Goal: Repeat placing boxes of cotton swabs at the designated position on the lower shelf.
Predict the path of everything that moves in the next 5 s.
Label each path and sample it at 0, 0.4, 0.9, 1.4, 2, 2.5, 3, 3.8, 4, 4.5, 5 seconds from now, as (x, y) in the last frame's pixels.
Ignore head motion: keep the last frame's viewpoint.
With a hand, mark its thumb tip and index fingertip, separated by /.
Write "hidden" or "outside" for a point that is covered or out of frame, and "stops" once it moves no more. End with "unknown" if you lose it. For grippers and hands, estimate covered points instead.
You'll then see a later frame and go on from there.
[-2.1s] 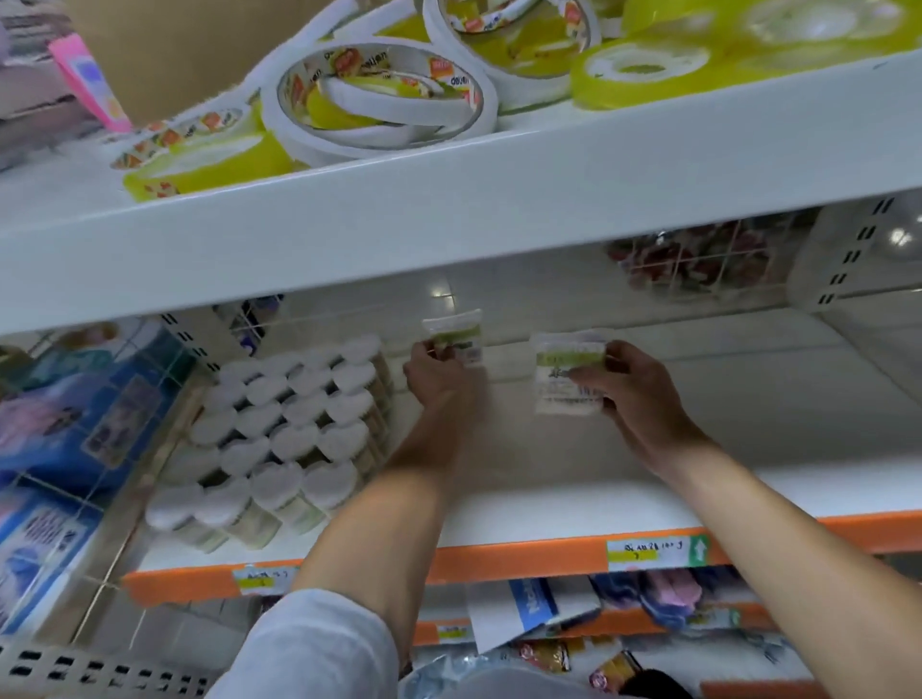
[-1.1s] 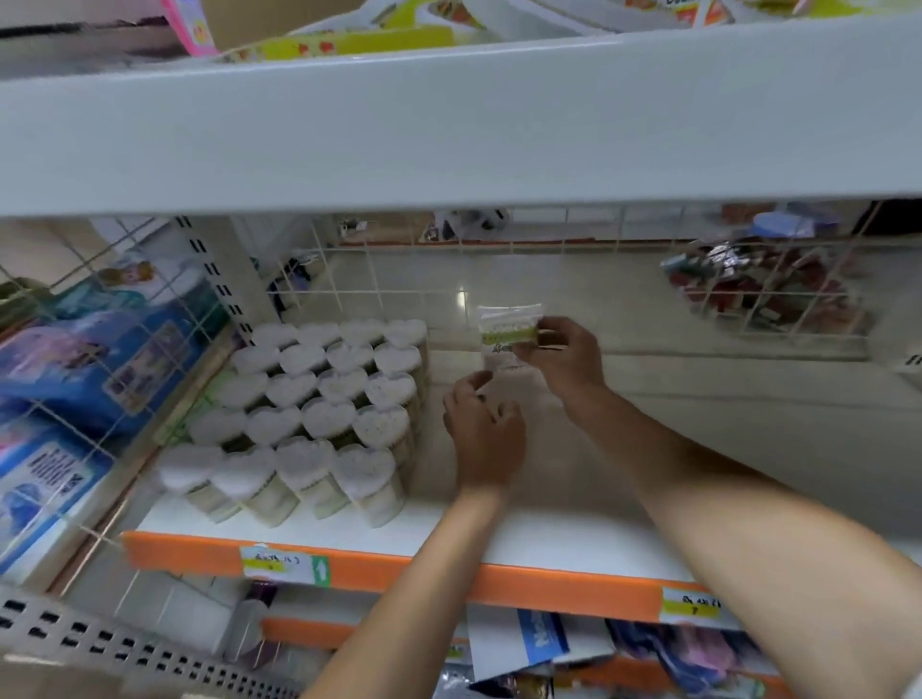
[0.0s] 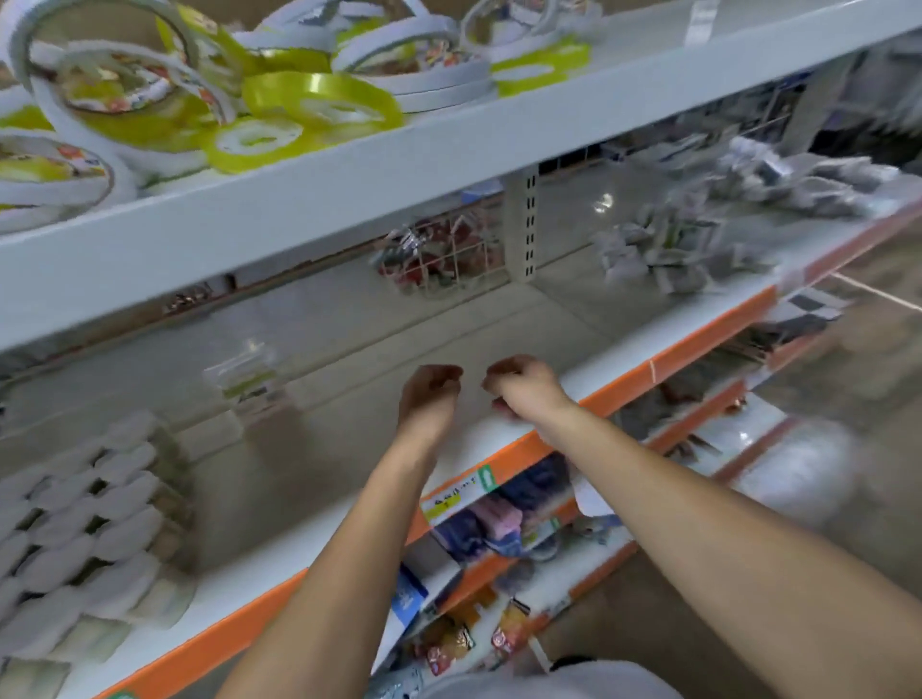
green-and-white cotton swab packet: hidden hidden hidden (810, 197) (810, 197) (810, 197) (805, 194) (796, 198) (790, 206) (797, 206) (833, 235)
green-and-white cotton swab packet: hidden hidden hidden (858, 200) (858, 200) (858, 200) (860, 189) (828, 192) (827, 198) (832, 201) (817, 229)
left hand: (449, 384)/(462, 368) (635, 382)/(647, 375) (828, 364)/(844, 358) (871, 274)/(884, 266) (902, 207)/(886, 211) (819, 194)/(795, 209) (809, 186)/(783, 207) (797, 213)/(789, 189) (799, 212)/(776, 212) (805, 206)/(773, 216) (832, 245)/(821, 246)
right hand: (486, 385)/(485, 381) (678, 380)/(677, 372) (888, 360)/(887, 352) (918, 288)/outside (903, 215)/(888, 216) (889, 188)/(888, 177) (864, 200)/(871, 186) (834, 195)/(830, 186) (831, 199)/(824, 190) (841, 192)/(827, 192) (826, 221)/(812, 218)

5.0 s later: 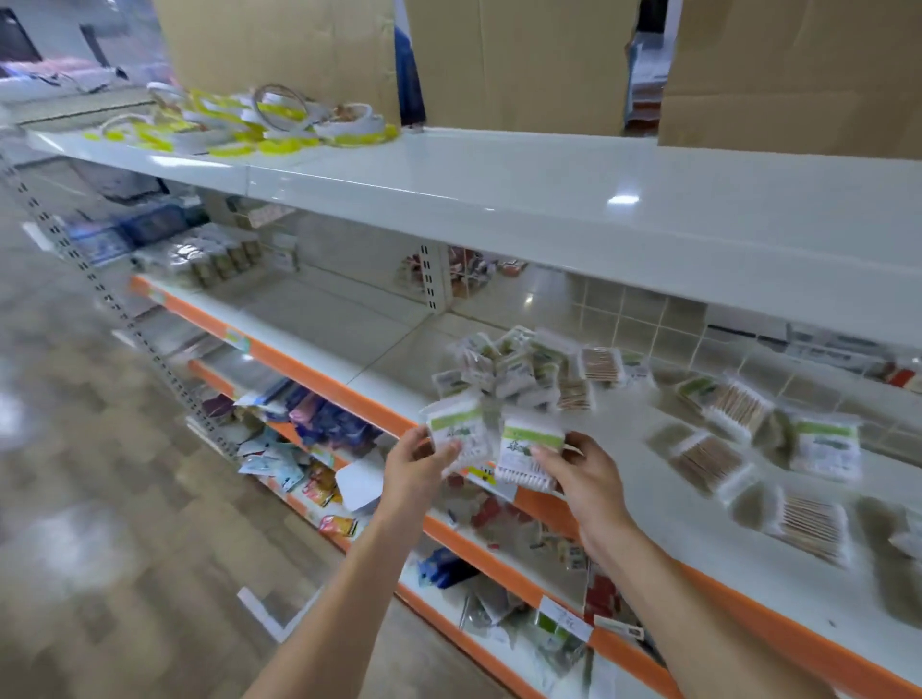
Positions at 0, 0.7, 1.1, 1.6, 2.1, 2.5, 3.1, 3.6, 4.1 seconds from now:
green-and-white cotton swab packet: (458, 431) (283, 428) (210, 427) (148, 420) (145, 357) (152, 313) (201, 282) (245, 267) (269, 257)
green-and-white cotton swab packet: (529, 450) (359, 438) (280, 416) (213, 401) (189, 339) (194, 307) (216, 279) (244, 264) (259, 265)
left hand: (461, 444)/(454, 434) (287, 442)/(276, 431) (212, 442)/(201, 430) (153, 435)/(139, 426) (150, 369)/(139, 364) (156, 322)/(150, 318) (200, 288)/(199, 281) (243, 272)/(240, 265) (263, 260)/(264, 251)
right hand: (532, 448)/(543, 439) (359, 437)/(367, 421) (277, 418)/(283, 403) (208, 399)/(215, 389) (183, 336)/(187, 330) (193, 305)/(193, 299) (218, 281)/(213, 270) (242, 262)/(248, 260) (260, 264)/(260, 263)

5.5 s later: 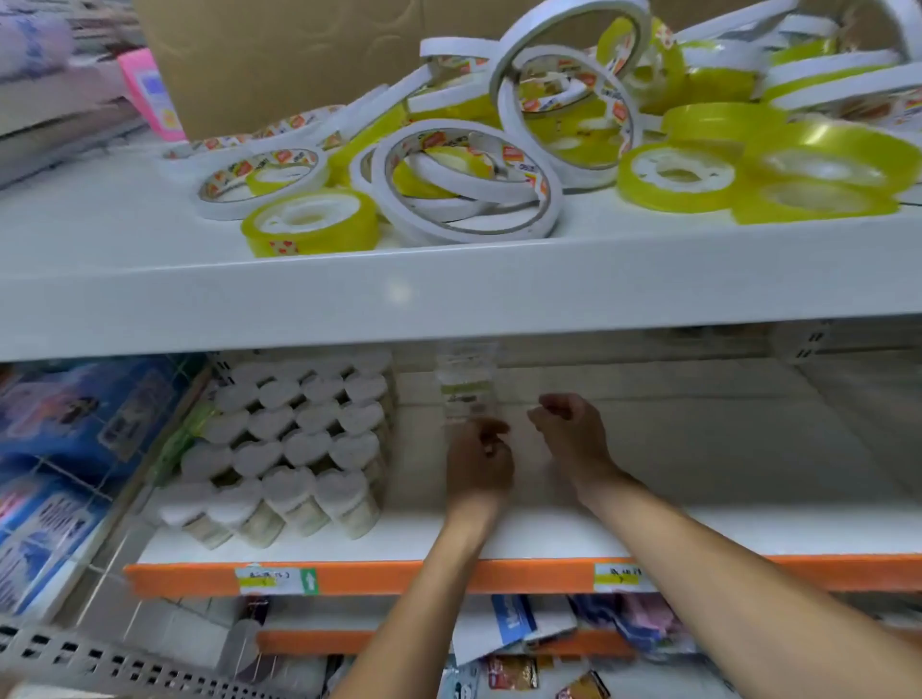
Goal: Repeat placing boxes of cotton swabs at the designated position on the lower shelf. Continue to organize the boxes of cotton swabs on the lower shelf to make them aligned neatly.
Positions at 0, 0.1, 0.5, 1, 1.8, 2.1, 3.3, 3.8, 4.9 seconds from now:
left hand: (492, 449)/(507, 429) (514, 445)/(527, 427) (706, 456)/(720, 438) outside outside outside outside outside outside
right hand: (531, 411)/(541, 400) (570, 421)/(571, 408) (764, 472)/(760, 451) outside outside outside outside outside outside

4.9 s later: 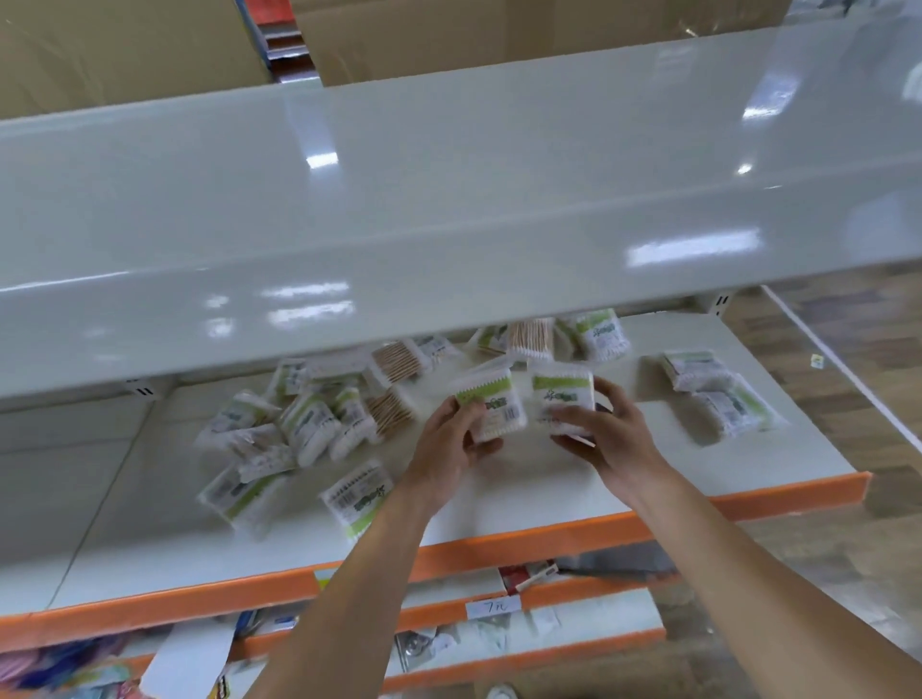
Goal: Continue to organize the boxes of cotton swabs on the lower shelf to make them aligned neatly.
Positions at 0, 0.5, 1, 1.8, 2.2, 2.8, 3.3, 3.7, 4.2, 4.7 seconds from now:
green-and-white cotton swab packet: (490, 402) (445, 411) (353, 447) (25, 672) outside outside outside outside outside outside
green-and-white cotton swab packet: (562, 396) (518, 396) (423, 425) (129, 579) outside outside outside outside outside outside
left hand: (484, 409)/(490, 402) (449, 430)/(444, 426) (353, 472)/(335, 461) outside outside outside outside outside outside outside
right hand: (551, 413)/(569, 381) (515, 416)/(515, 398) (431, 436)/(425, 429) (124, 597)/(126, 569) outside outside outside outside outside outside

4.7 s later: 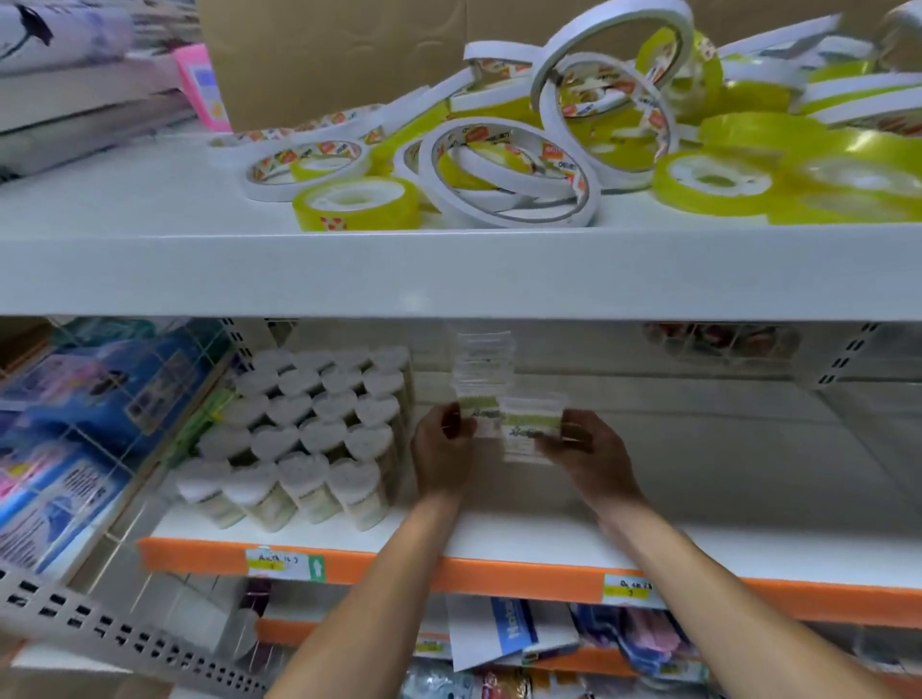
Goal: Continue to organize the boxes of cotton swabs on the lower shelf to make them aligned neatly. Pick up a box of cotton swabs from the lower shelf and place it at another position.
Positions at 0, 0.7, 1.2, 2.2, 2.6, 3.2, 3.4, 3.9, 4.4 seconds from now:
green-and-white cotton swab packet: (532, 428) (479, 421) stops
left hand: (469, 422)/(469, 411) (450, 452)/(436, 418) (483, 472)/(495, 452) (785, 529)/(799, 513) outside outside outside outside outside
right hand: (536, 444)/(549, 422) (485, 437)/(504, 414) (498, 438)/(521, 427) (842, 537)/(836, 525) outside outside outside outside outside

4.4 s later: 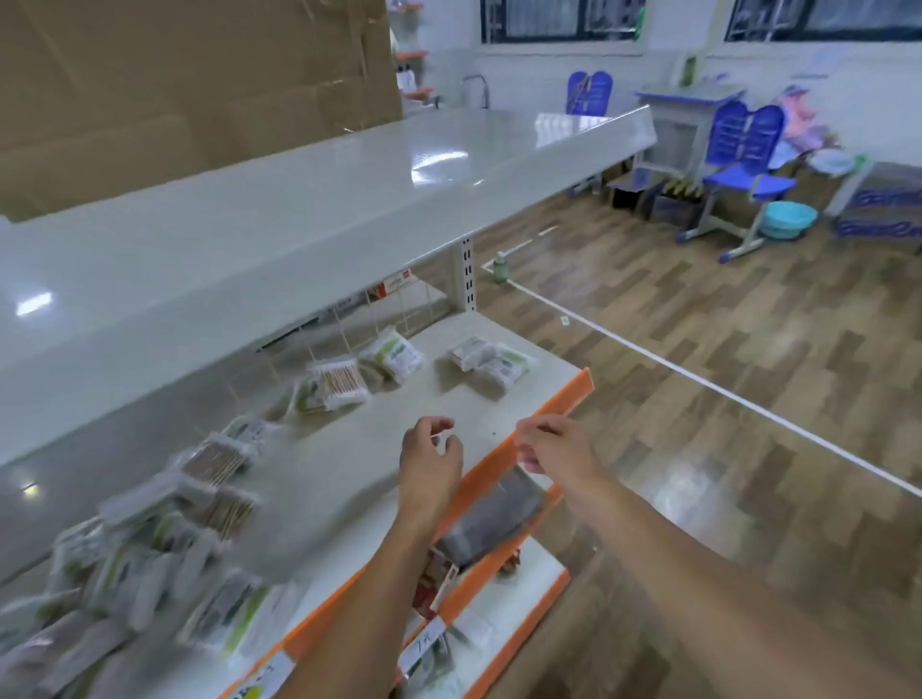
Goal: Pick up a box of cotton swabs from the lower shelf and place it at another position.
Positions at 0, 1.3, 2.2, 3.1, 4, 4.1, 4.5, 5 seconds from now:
green-and-white cotton swab packet: (471, 353) (466, 355) (408, 433) outside hidden hidden hidden hidden
green-and-white cotton swab packet: (503, 366) (500, 364) (473, 430) (196, 698) outside hidden hidden hidden
left hand: (449, 437)/(450, 422) (466, 369)/(459, 367) (411, 453)/(397, 455) outside unknown
right hand: (522, 437)/(515, 433) (485, 369)/(507, 369) (470, 436)/(471, 416) outside/(201, 672) outside unknown

